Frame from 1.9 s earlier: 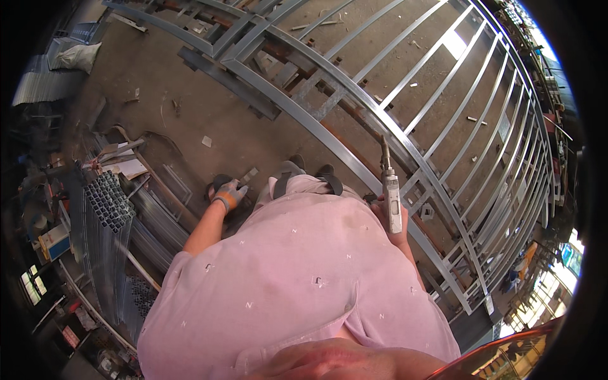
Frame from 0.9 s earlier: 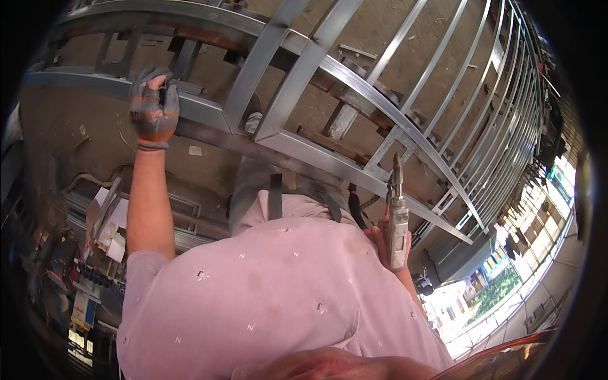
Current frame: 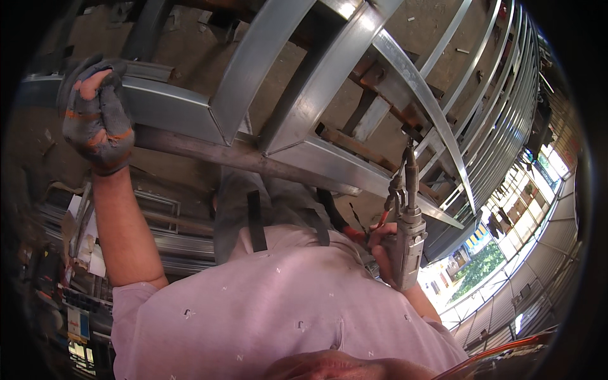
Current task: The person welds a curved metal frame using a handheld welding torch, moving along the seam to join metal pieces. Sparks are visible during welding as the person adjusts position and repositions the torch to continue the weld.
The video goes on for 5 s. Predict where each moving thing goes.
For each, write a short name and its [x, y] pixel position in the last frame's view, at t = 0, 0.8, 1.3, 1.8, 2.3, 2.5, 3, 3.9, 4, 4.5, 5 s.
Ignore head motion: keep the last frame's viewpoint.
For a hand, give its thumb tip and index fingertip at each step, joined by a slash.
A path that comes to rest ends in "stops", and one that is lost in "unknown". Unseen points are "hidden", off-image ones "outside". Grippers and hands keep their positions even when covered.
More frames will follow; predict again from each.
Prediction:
welding torch with red and black hose: [409, 239] [393, 243] [358, 257] [329, 357] [347, 320] [295, 278] [306, 233] [373, 183] [379, 177] [400, 179] [387, 158]
left hand: [103, 79]/[113, 63] [93, 80]/[91, 70] [96, 69]/[101, 60] [188, 240]/[234, 231] [26, 243]/[27, 197] unknown
right hand: [372, 247]/[379, 233] [365, 255]/[366, 234] [330, 265]/[345, 249] outside [378, 330]/[368, 316] [320, 255]/[300, 249] [288, 103]/[258, 97] [317, 96]/[305, 59] [318, 95]/[306, 58] [317, 100]/[301, 50] [319, 100]/[304, 59]

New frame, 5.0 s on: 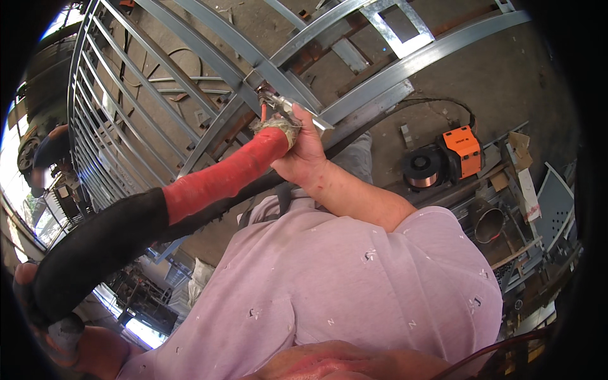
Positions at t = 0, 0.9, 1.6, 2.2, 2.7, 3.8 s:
welding torch with red and black hose: [282, 114] [282, 118] [281, 118] [279, 120] [276, 133] [260, 237]
left hand: [55, 311]/[27, 272] [63, 327]/[39, 311] unknown
right hand: [295, 103]/[273, 106] [293, 106]/[268, 109] [294, 109]/[268, 109] [292, 111]/[267, 111] [287, 109]/[271, 118] [267, 198]/[268, 189]

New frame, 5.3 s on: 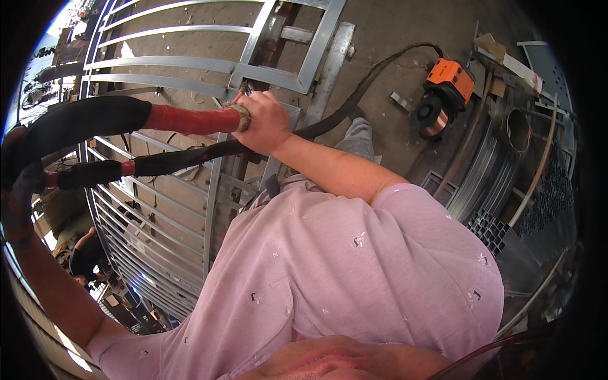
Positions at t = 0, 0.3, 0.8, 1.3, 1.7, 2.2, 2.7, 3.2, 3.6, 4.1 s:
welding torch with red and black hose: [246, 110] [244, 110] [245, 108] [245, 107] [242, 109] [240, 111] [239, 112] [229, 97] [302, 133] [322, 92]
left hand: [29, 166]/[21, 138] [26, 165]/[17, 137] [33, 159]/[28, 146] [32, 163]/[25, 154] [33, 172]/[24, 163] [27, 186]/[16, 169] [25, 198]/[13, 174] [36, 257]/[16, 229] [172, 320]/[158, 294] [293, 274]/[281, 256]
right hand: [234, 123]/[238, 109] [232, 124]/[238, 108] [228, 121]/[238, 106] [226, 122]/[238, 107] [222, 127]/[236, 108] [220, 128]/[232, 108] [217, 129]/[231, 109] [222, 109]/[229, 96] [310, 145]/[301, 136] [338, 122]/[323, 120]

